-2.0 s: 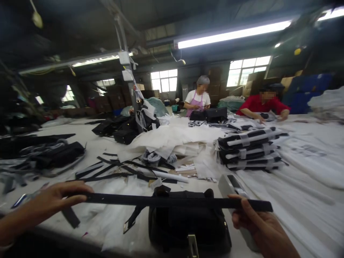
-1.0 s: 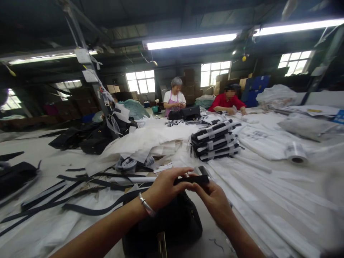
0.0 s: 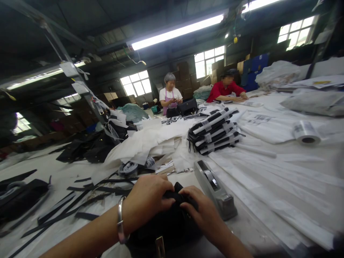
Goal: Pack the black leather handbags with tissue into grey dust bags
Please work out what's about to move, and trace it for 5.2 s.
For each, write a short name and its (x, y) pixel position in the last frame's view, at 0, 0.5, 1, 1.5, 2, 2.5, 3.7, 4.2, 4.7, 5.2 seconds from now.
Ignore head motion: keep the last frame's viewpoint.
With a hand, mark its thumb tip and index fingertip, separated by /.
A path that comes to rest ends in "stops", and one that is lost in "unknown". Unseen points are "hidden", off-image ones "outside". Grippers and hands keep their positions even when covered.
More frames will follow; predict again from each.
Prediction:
black leather strap: (99, 216) (100, 217) (101, 216) (110, 216) (119, 208) (121, 210) (125, 211) (121, 209) (122, 203) (120, 220)
black leather handbag: (161, 226) (161, 230) (162, 230) (158, 229) (166, 225) (168, 229) stops
left hand: (173, 201)/(176, 195) (179, 202)/(182, 197) (182, 203)/(184, 196) (177, 207)/(179, 200) (181, 208)/(185, 200) (182, 213)/(179, 204) (177, 214)/(173, 207) (182, 214)/(175, 204) (182, 213)/(176, 204) (177, 219)/(175, 206)
right hand: (183, 203)/(180, 196) (184, 205)/(180, 197) (184, 204)/(180, 196) (183, 207)/(181, 193) (186, 203)/(184, 197) (198, 202)/(195, 197) (185, 215)/(181, 206) (186, 212)/(182, 207) (185, 212)/(180, 205) (181, 213)/(180, 210)

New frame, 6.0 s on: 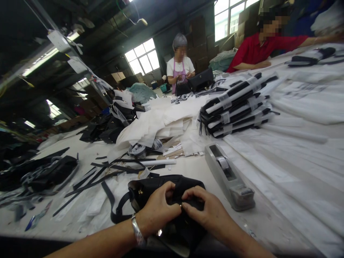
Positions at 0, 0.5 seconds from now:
black leather strap: (116, 215) (98, 195)
black leather handbag: (169, 216) (162, 215)
left hand: (182, 208)/(182, 193) (92, 209)/(108, 190)
right hand: (186, 204)/(185, 200) (192, 193)/(187, 180)

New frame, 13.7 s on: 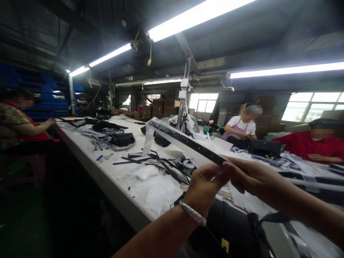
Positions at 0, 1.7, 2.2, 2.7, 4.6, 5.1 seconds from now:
black leather strap: (212, 156) (216, 158) (215, 163) (220, 166) (214, 167) (186, 150)
translucent white strap sleeve: (167, 136) (186, 140) (188, 149) (197, 151) (233, 180) hidden
left hand: (230, 169)/(229, 167) (202, 140)/(208, 140) (190, 140)/(195, 139) (202, 143)/(214, 145) (154, 131)/(160, 130) (173, 133)/(182, 131)
right hand: (223, 166)/(225, 178) (221, 163)/(223, 168) (222, 172)/(230, 180) (225, 175)/(229, 182) (264, 196)/(259, 190) (187, 150)/(184, 156)

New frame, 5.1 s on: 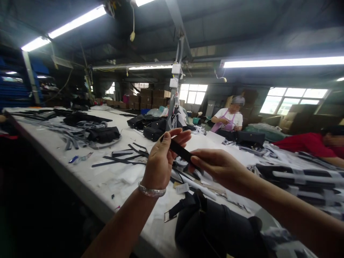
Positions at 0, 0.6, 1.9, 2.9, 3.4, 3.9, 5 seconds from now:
black leather strap: (188, 158) (196, 200) (196, 179) (330, 171) (303, 180) (309, 189) (336, 159)
left hand: (169, 132)/(181, 130) (169, 212)/(168, 202) (211, 189)/(208, 185) (246, 201)/(241, 197) (240, 198)/(240, 193) (242, 204)/(240, 195) (238, 195)/(235, 190)
right hand: (190, 158)/(184, 164) (198, 197)/(202, 210) (201, 181)/(194, 171) (247, 167)/(239, 172) (266, 183)/(248, 177) (272, 182)/(262, 180) (247, 186)/(240, 179)

